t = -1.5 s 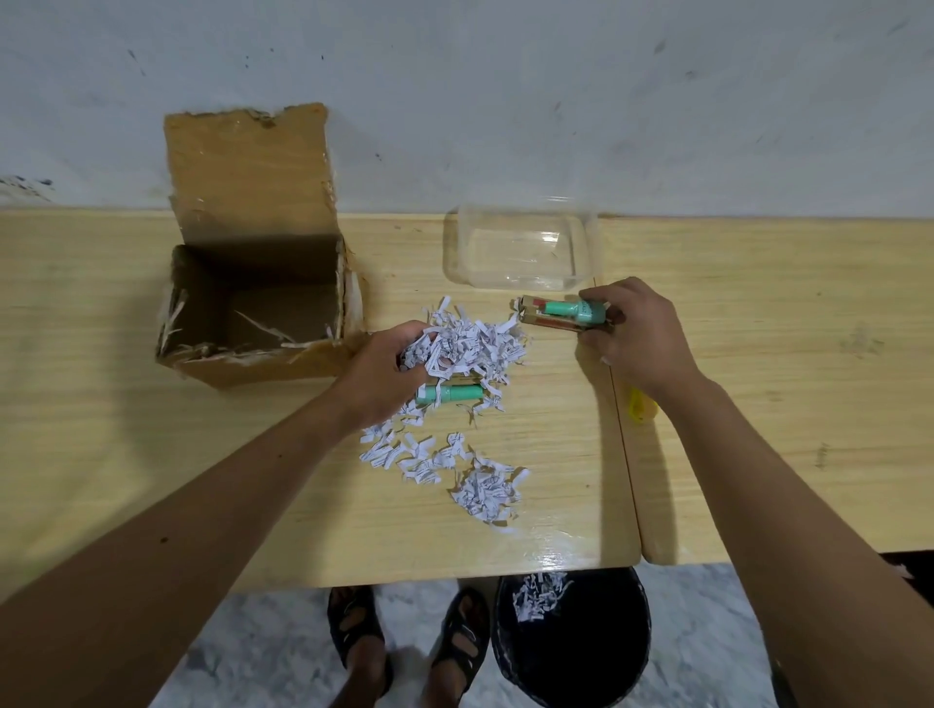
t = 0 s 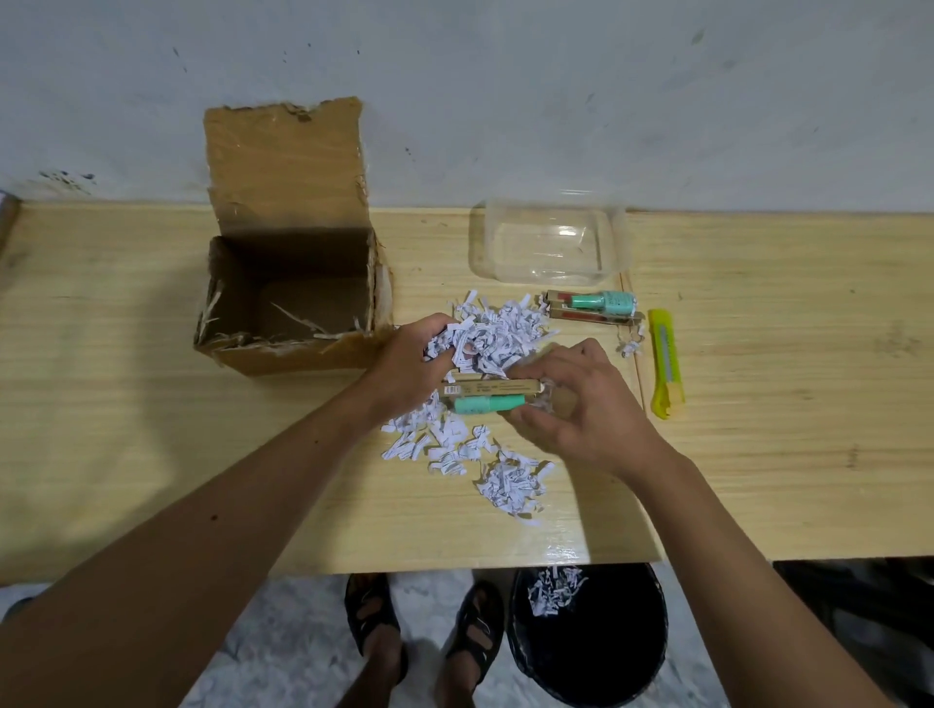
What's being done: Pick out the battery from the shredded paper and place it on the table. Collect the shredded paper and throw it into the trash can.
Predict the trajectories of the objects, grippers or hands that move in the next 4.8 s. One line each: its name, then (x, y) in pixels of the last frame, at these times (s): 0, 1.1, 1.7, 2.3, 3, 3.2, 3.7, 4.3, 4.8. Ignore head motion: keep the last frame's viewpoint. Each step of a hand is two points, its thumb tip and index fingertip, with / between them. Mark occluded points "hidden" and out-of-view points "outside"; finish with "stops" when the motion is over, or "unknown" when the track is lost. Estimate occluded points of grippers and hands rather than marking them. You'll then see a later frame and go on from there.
teal battery pack with brown card: (490, 396) (588, 333) stops
pile of white shredded paper: (489, 339) (480, 341) (483, 345) (462, 366) (464, 384) (459, 387) (468, 413) (466, 395) (526, 409)
left hand: (452, 351)/(465, 340) (450, 352)/(463, 338) (449, 367)/(456, 337) (443, 416)/(427, 344) (459, 491)/(430, 343) (459, 477)/(415, 335) (454, 499)/(434, 353) (455, 454)/(441, 370) (502, 465)/(518, 416)
right hand: (514, 409)/(510, 374) (615, 354)/(634, 317) (572, 356)/(582, 333) (460, 392)/(479, 302) (462, 424)/(477, 304) (455, 438)/(462, 322) (499, 524)/(487, 370) (476, 439)/(473, 368) (536, 484)/(543, 437)

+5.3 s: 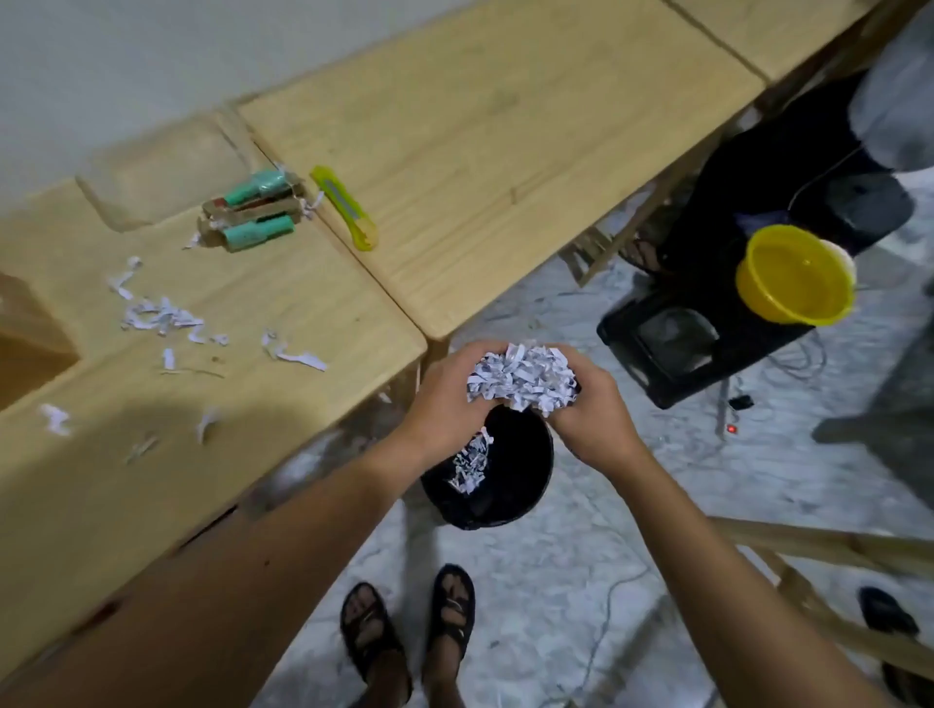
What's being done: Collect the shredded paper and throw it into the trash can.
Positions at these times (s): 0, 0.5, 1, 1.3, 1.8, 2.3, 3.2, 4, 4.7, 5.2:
pile of white shredded paper: (522, 377) (521, 425) (472, 459) stops
left hand: (501, 393)/(506, 350) (530, 446)/(532, 392) (508, 431)/(507, 385) (392, 388)/(379, 336) (77, 494)/(14, 460) (71, 478)/(16, 444) (51, 483)/(9, 442) (58, 482)/(5, 443) (329, 376)/(319, 328) (343, 375)/(333, 327)
right hand: (526, 398)/(526, 358) (549, 460)/(569, 399) (543, 450)/(547, 412) (454, 402)/(459, 359) (201, 464)/(228, 340) (156, 394)/(145, 350) (131, 458)/(92, 404) (293, 413)/(292, 406) (486, 425)/(483, 425) (491, 447)/(490, 444)

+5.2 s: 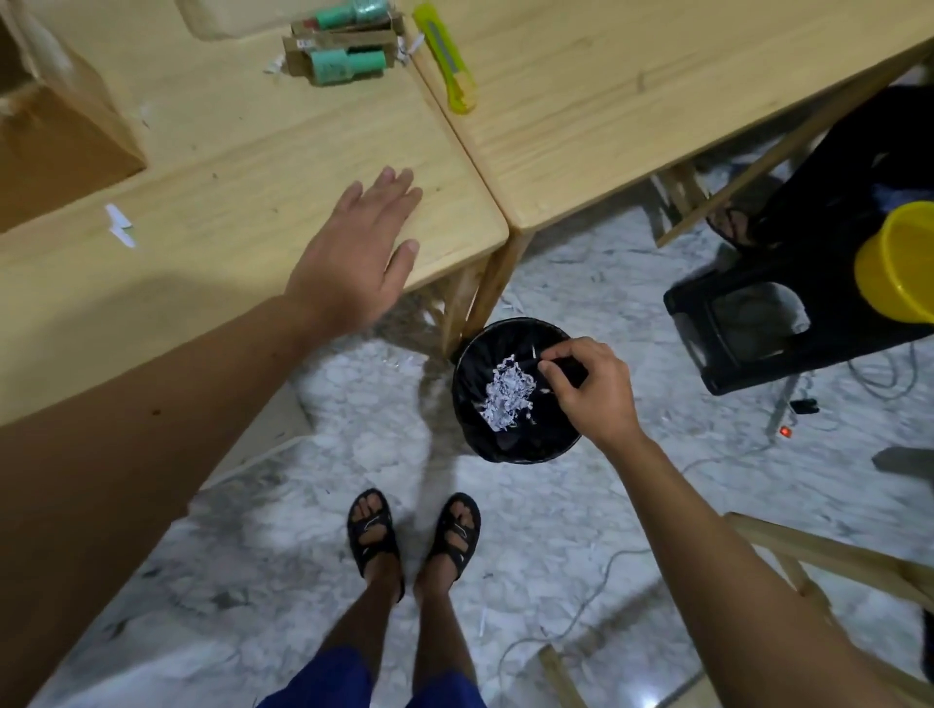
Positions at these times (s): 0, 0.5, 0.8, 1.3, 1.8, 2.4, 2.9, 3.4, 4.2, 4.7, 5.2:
left hand: (411, 241)/(409, 189) (298, 249)/(281, 193) (125, 276)/(53, 226) (99, 292)/(53, 239) (105, 290)/(54, 238) (103, 289)/(57, 236) (101, 289)/(59, 236) (103, 292)/(56, 235) (347, 207)/(323, 162) (355, 188)/(324, 136) (361, 189)/(327, 130)
right hand: (546, 366)/(547, 362) (472, 272)/(477, 251) (263, 233)/(262, 179) (92, 244)/(98, 213) (146, 134)/(144, 127) (241, 97)/(237, 81) (243, 117)/(241, 112) (217, 163)/(202, 150) (524, 300)/(511, 289) (565, 288)/(561, 286) (422, 66)/(429, 42)

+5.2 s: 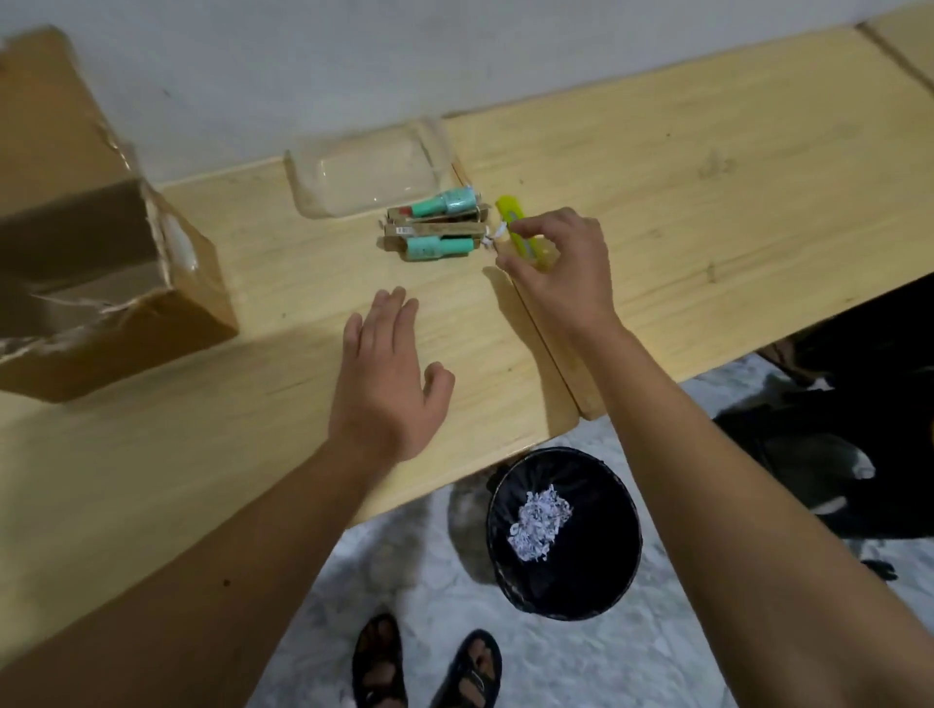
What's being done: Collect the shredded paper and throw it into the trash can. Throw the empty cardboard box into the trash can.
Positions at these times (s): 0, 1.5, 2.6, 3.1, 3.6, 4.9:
brown cardboard box: (99, 277) (99, 277) (99, 277) (99, 277) (119, 270) (528, 271)
left hand: (433, 364)/(407, 304) (431, 361)/(403, 302) (412, 360)/(405, 315) outside outside (440, 249)/(416, 188)
right hand: (504, 258)/(511, 236) (518, 289)/(526, 287) (577, 488)/(581, 477) (142, 251)/(169, 185) (11, 170)/(107, 144) (610, 282)/(641, 249)

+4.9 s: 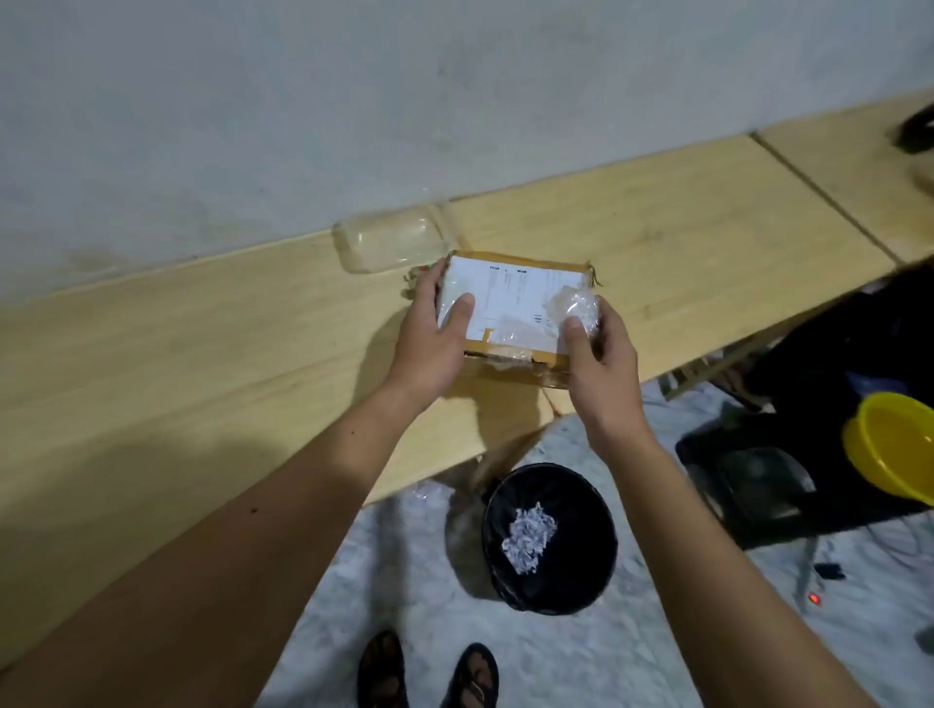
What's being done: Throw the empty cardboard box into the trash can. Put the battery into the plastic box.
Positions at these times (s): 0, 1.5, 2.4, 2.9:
teal battery pack with red-marked card: (448, 266) (448, 266) (442, 277) (428, 269)
teal battery pack with brown card: (450, 288) (450, 288) (444, 294) (431, 290)
brown cardboard box: (517, 312) (541, 542) stops
left hand: (465, 296)/(448, 259) (422, 324)/(406, 292) (345, 347)/(331, 312) (344, 347)/(329, 312)
right hand: (569, 315)/(589, 296) (535, 356)/(556, 321) (440, 311)/(441, 270) (431, 308)/(425, 268)

